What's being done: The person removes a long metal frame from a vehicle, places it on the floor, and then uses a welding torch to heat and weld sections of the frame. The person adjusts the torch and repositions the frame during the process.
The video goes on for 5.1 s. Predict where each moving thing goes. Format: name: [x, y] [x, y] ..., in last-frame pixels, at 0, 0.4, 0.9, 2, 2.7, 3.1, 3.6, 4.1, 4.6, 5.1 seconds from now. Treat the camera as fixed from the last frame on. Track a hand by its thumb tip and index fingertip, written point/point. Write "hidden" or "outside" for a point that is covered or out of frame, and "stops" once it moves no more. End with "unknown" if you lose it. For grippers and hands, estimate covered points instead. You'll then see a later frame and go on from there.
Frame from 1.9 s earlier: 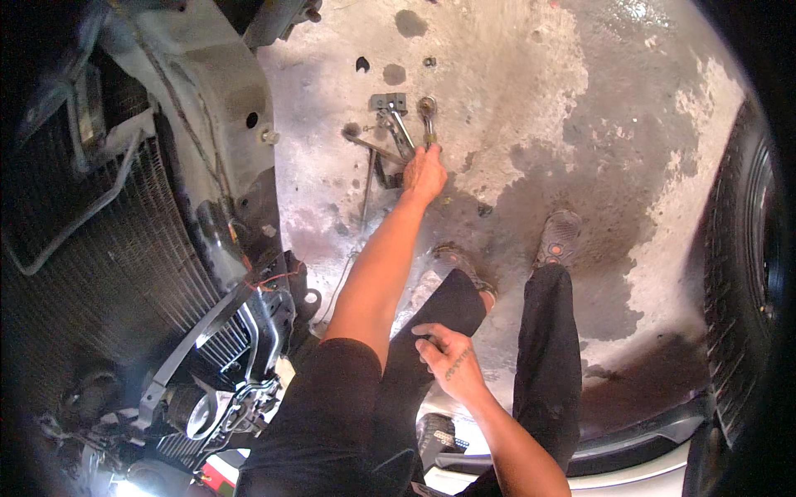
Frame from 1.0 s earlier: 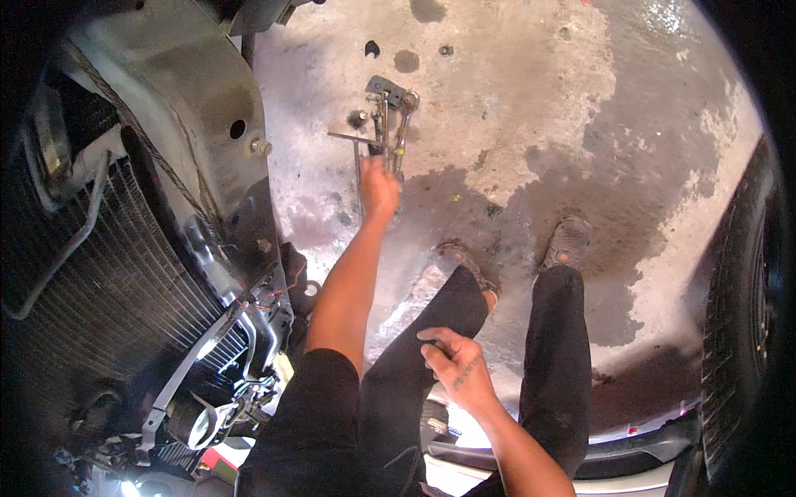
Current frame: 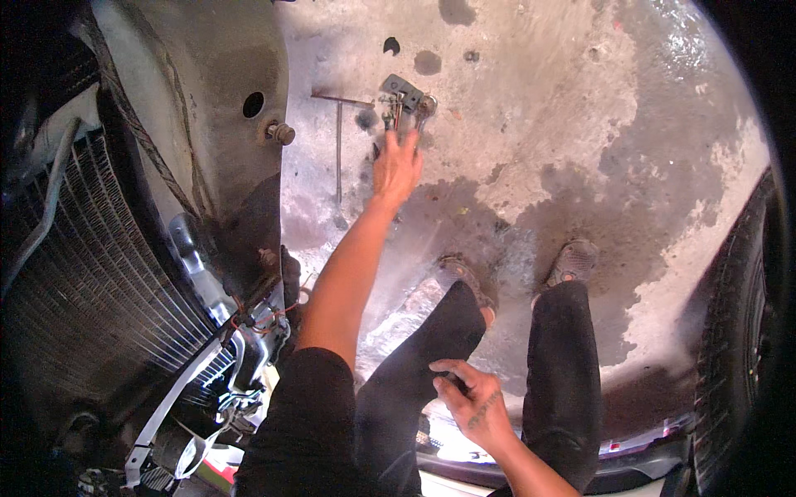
chrome ratchet wrench: [418, 125] [417, 125] [381, 129] hidden hidden hidden hidden hidden hidden hidden
bunch of steel hand tools: [393, 122] [394, 118] [370, 122] hidden hidden hidden hidden hidden hidden hidden
yellow-handled hammer: hidden hidden hidden [101, 491] [101, 491] [101, 491] [101, 491] hidden outside [136, 461]
locking pliers with yellowish handles: hidden hidden hidden hidden [159, 455] [159, 455] [159, 455] [159, 455] [153, 453] [175, 476]
left hand: [413, 153]/[406, 131] [410, 149]/[403, 131] [373, 151]/[366, 134] [416, 465]/[423, 450] [380, 482]/[385, 471] [400, 463]/[401, 456] [373, 475]/[377, 468] [377, 481]/[380, 475] [176, 474]/[160, 468] outside/[191, 488]
right hand: [442, 384]/[438, 369] [440, 387]/[436, 371] [439, 388]/[436, 372] outside outside outside [138, 485]/[129, 475] unknown

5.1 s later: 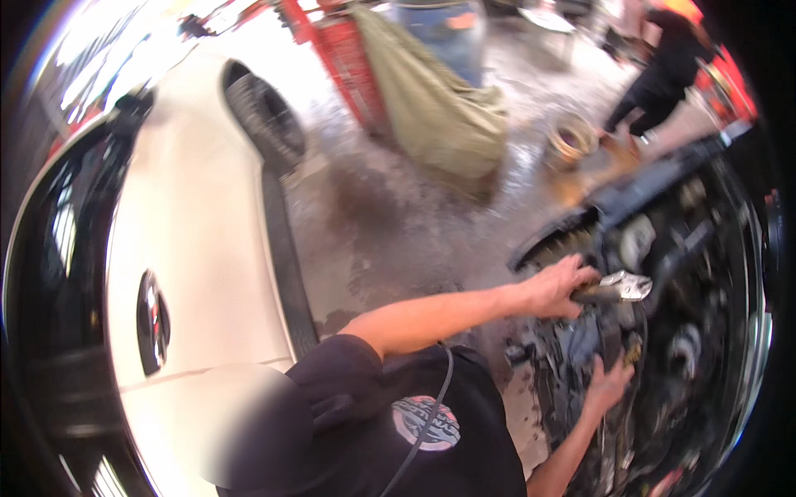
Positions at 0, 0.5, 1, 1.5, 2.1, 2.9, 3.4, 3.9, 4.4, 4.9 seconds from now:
small flat metal chisel: hidden hidden [387, 156] [274, 81] [278, 44] [279, 9] outside outside hidden hidden
yellow-handled hammer: [628, 358] [520, 234] [402, 139] [288, 70] [282, 44] [282, 5] outside outside outside outside
locking pliers with yellowish handles: [609, 290] [351, 264] [319, 163] [289, 121] [278, 55] [275, 9] outside outside outside outside
left hand: [571, 310]/[590, 278] [353, 271]/[351, 267] [315, 165]/[320, 166] [286, 111]/[290, 115] [275, 51]/[278, 58] [278, 6]/[277, 7] outside outside outside outside
right hand: [599, 359]/[625, 351] [562, 291]/[599, 285] [387, 156]/[401, 152] [278, 74]/[286, 79] [280, 40]/[281, 46] [283, 5]/[282, 8] outside outside outside outside

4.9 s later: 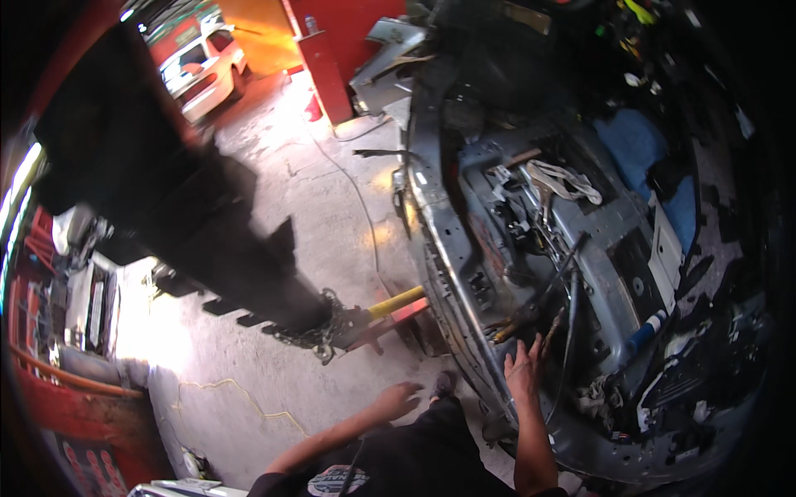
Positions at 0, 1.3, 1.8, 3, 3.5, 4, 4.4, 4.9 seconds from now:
red lighter: hidden hidden [469, 177] [319, 379] [249, 323] [229, 302] [204, 282] [183, 253]
left hand: [416, 402]/[420, 389] [297, 462]/[298, 461] [305, 487]/[305, 486] [269, 455]/[271, 449] [236, 438]/[240, 435] [207, 402]/[211, 400] [149, 341]/[153, 339] [153, 346]/[157, 346]
right hand: [509, 356]/[521, 342] [457, 190]/[458, 180] [465, 178]/[467, 182] [321, 383]/[321, 380] [248, 324]/[253, 325] [227, 306]/[230, 306] [203, 286]/[205, 286] [181, 255]/[185, 255]

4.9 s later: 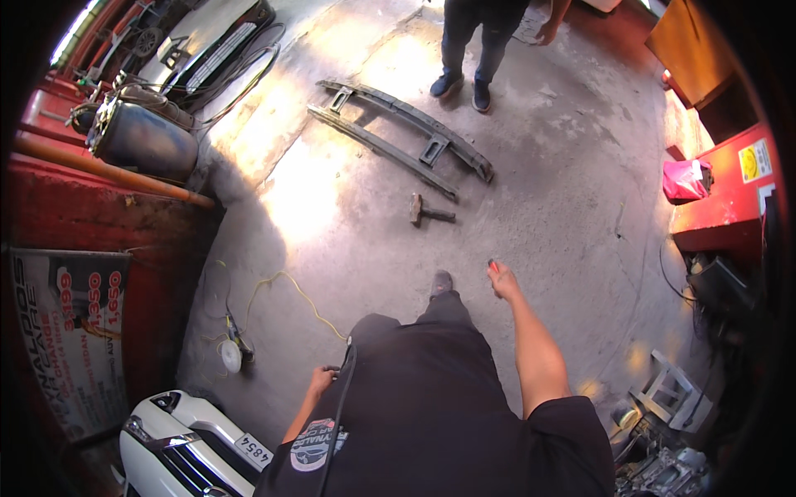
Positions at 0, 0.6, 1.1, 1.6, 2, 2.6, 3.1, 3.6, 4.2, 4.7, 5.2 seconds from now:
red lighter: [494, 267] [473, 285] [393, 205] [358, 140] [293, 103] [238, 62] [157, 87] hidden hidden [127, 79] hidden
gas welding torch with red and green hoses: hidden hidden hidden hidden hidden [131, 102] [131, 102] [131, 102] [128, 104] [111, 96] [133, 82]
left hand: [334, 371]/[339, 366] [311, 288]/[317, 283] [266, 262]/[270, 259] [247, 240]/[252, 240] [221, 197]/[227, 198] [195, 110]/[199, 110] [157, 86]/[162, 84] [123, 98]/[125, 98] [124, 89]/[125, 89] [127, 77]/[130, 75] [127, 78]/[130, 79]
right hand: [489, 271]/[493, 271] [470, 284]/[470, 288] [391, 210]/[389, 204] [358, 142]/[357, 144] [291, 106]/[293, 106] [235, 63]/[240, 62] [157, 84]/[156, 89] [138, 86]/[138, 89] [125, 100]/[122, 101] [106, 85]/[104, 87] [123, 73]/[124, 77]

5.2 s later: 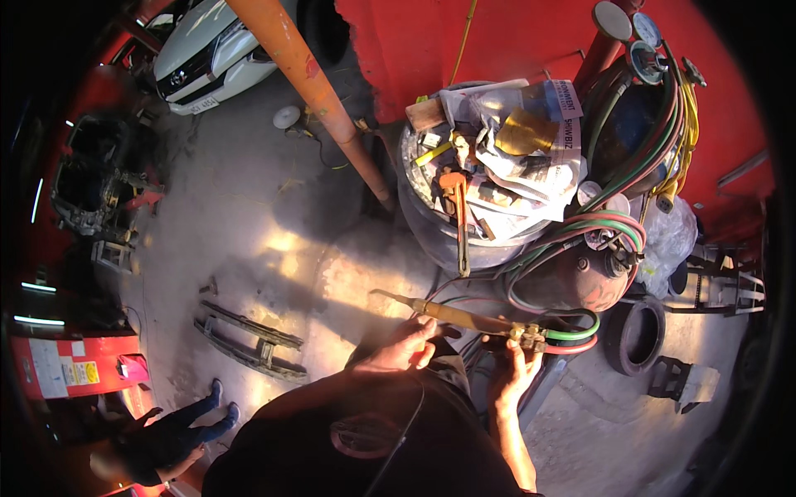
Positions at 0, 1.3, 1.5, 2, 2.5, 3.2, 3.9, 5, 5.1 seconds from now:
gas welding torch with red and green hoses: [466, 321] [270, 300] [279, 301] [276, 296] [243, 286] [198, 308] [187, 357] [241, 439] [237, 435]
left hand: [430, 322]/[442, 325] [257, 312]/[271, 313] [290, 368]/[293, 370] [283, 408]/[290, 408] [251, 390]/[257, 391] [181, 368]/[182, 368] [188, 390]/[190, 388] [179, 404]/[182, 402] [180, 403]/[182, 401]
right hand: [514, 344]/[524, 328] [278, 313]/[281, 312] [281, 307]/[285, 307] [261, 304]/[263, 299] [236, 292]/[236, 287] [193, 319]/[193, 310] [180, 369]/[181, 360] [225, 447]/[232, 445] [221, 444]/[229, 442]

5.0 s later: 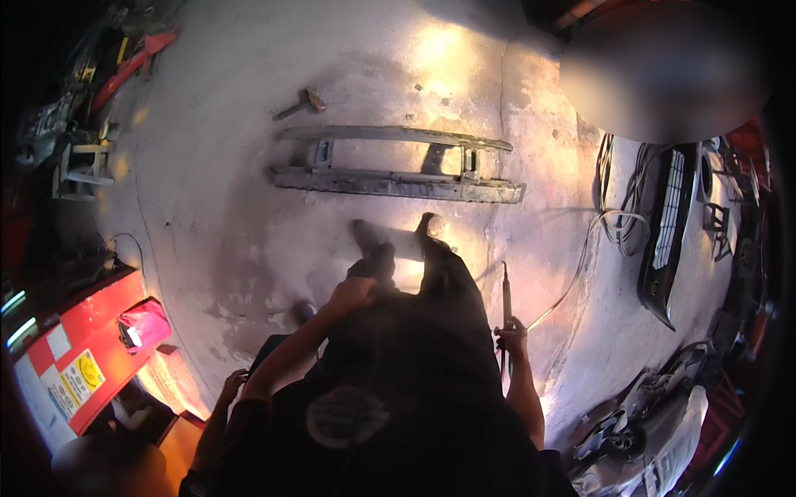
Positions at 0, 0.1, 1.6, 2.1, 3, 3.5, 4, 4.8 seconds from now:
gas welding torch with red and green hoses: [506, 302] [507, 295] [415, 217] [458, 262] [454, 175] [392, 211] [404, 205] [392, 165]
left hand: [376, 295]/[377, 289] [367, 296]/[368, 290] [424, 225]/[425, 237] [463, 281]/[461, 281] [393, 373]/[392, 372] [402, 362]/[406, 365] [417, 351]/[417, 351] [397, 212]/[399, 214]
right hand: [502, 331]/[507, 319] [499, 328]/[508, 314] [465, 320]/[469, 300] [436, 333]/[458, 308] [420, 212]/[428, 202] [384, 248]/[388, 238] [410, 236]/[412, 219] [402, 190]/[401, 173]

